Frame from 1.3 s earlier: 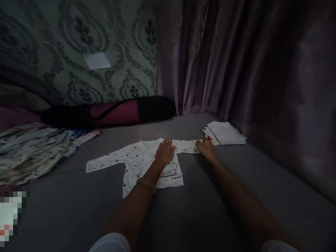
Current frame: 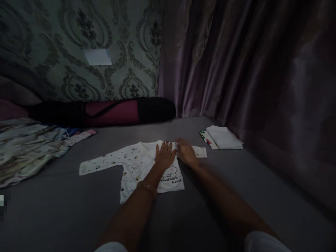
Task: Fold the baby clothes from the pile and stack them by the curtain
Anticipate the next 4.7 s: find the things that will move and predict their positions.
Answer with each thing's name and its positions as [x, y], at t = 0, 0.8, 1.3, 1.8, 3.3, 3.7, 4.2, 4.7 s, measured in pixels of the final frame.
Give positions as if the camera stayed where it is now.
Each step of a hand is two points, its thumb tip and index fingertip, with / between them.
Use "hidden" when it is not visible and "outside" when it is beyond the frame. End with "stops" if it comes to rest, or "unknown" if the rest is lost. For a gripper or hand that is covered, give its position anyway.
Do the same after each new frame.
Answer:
left hand: [174, 151]/[171, 143] [175, 151]/[171, 144] [175, 150]/[170, 144] [177, 151]/[171, 143] [168, 151]/[170, 145] [168, 154]/[170, 145] [154, 157]/[155, 147] [144, 192]/[153, 174]
right hand: [180, 146]/[179, 142] [191, 155]/[194, 147] [181, 176]/[185, 189] [180, 192]/[185, 203] [158, 182]/[154, 167] [161, 210]/[151, 188] [156, 159]/[148, 159] [132, 157]/[128, 151]

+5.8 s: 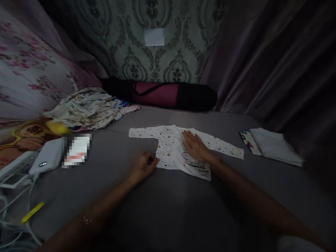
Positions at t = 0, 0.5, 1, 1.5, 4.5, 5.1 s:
left hand: [158, 158]/[155, 161] [156, 163]/[150, 167] [158, 146]/[154, 149] [196, 143]/[200, 142] [174, 131]/[177, 127] [182, 137]/[181, 131]
right hand: [183, 141]/[181, 133] [191, 162]/[190, 150] [208, 152]/[204, 143] [240, 150]/[236, 148] [204, 134]/[202, 134] [184, 138]/[183, 132]

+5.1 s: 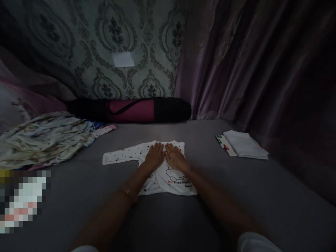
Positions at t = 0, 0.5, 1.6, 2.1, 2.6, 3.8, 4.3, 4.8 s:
left hand: [164, 152]/[163, 145] [164, 152]/[158, 144] [109, 154]/[106, 157] [110, 155]/[107, 158] [110, 154]/[106, 153] [144, 138]/[146, 135] [147, 150]/[151, 144] [148, 148]/[151, 145]
right hand: [165, 152]/[165, 146] [176, 153]/[180, 145] [152, 157]/[154, 149] [140, 153]/[142, 145] [139, 154]/[142, 145] unknown

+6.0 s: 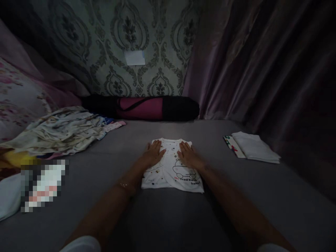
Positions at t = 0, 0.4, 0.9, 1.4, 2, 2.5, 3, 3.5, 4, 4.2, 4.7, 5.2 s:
white patterned long-sleeved baby shirt: [172, 164] [172, 164] [172, 164] [172, 164] [172, 164] [172, 164] [172, 164] [171, 164] [171, 164] [172, 164] [175, 188] [174, 174]
left hand: [165, 150]/[162, 142] [169, 152]/[169, 144] [146, 152]/[145, 145] [147, 153]/[145, 146] [144, 153]/[144, 146] [168, 185]/[171, 169] [142, 196]/[151, 183] [141, 189]/[153, 184] [152, 183]/[157, 179] [151, 184]/[156, 180] [149, 216]/[156, 214] [154, 174]/[158, 172]
right hand: [179, 152]/[180, 144] [179, 149]/[177, 143] [169, 144]/[168, 136] [162, 144]/[162, 137] [153, 146]/[154, 139] [177, 179]/[175, 165] [202, 196]/[193, 182] [204, 190]/[192, 183] [198, 185]/[189, 180] [200, 187]/[191, 182] [214, 219]/[201, 214] [202, 178]/[194, 178]

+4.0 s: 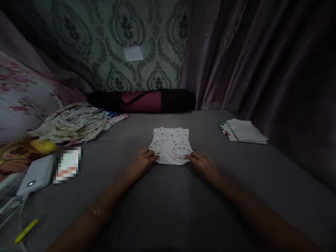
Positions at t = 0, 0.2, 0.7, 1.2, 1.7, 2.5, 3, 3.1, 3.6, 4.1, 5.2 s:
white patterned long-sleeved baby shirt: [171, 146] [171, 146] [173, 161] [172, 151] [172, 148] stops
left hand: [155, 160]/[159, 158] [154, 160]/[158, 159] [153, 180]/[158, 180] [156, 151]/[159, 151] [159, 138]/[158, 135] [152, 140]/[153, 141] [160, 142]/[160, 137] [166, 144]/[166, 138] [168, 148]/[166, 141] [163, 150]/[161, 141] [151, 148]/[151, 142]
right hand: [193, 161]/[186, 158] [195, 162]/[187, 160] [205, 182]/[195, 180] [195, 153]/[190, 155] [189, 139]/[188, 138] [193, 139]/[192, 136] [186, 139]/[183, 134] [175, 142]/[173, 136] [172, 148]/[170, 140] [183, 147]/[180, 140] [167, 145]/[168, 137]

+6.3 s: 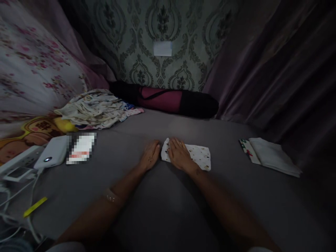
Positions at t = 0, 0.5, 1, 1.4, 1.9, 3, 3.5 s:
white patterned long-sleeved baby shirt: [186, 155] [186, 155] [186, 155] [187, 155] [187, 155] [186, 153] [170, 151]
left hand: [158, 146]/[161, 143] [156, 144]/[158, 141] [166, 149]/[167, 145] [185, 152]/[186, 148] [187, 154]/[186, 147] [187, 153]/[187, 146] [160, 145]/[162, 148]
right hand: [168, 150]/[169, 141] [161, 153]/[161, 145] [212, 153]/[210, 152] [204, 156]/[207, 161] [201, 152]/[201, 153] [196, 146]/[194, 144] [171, 146]/[171, 141]

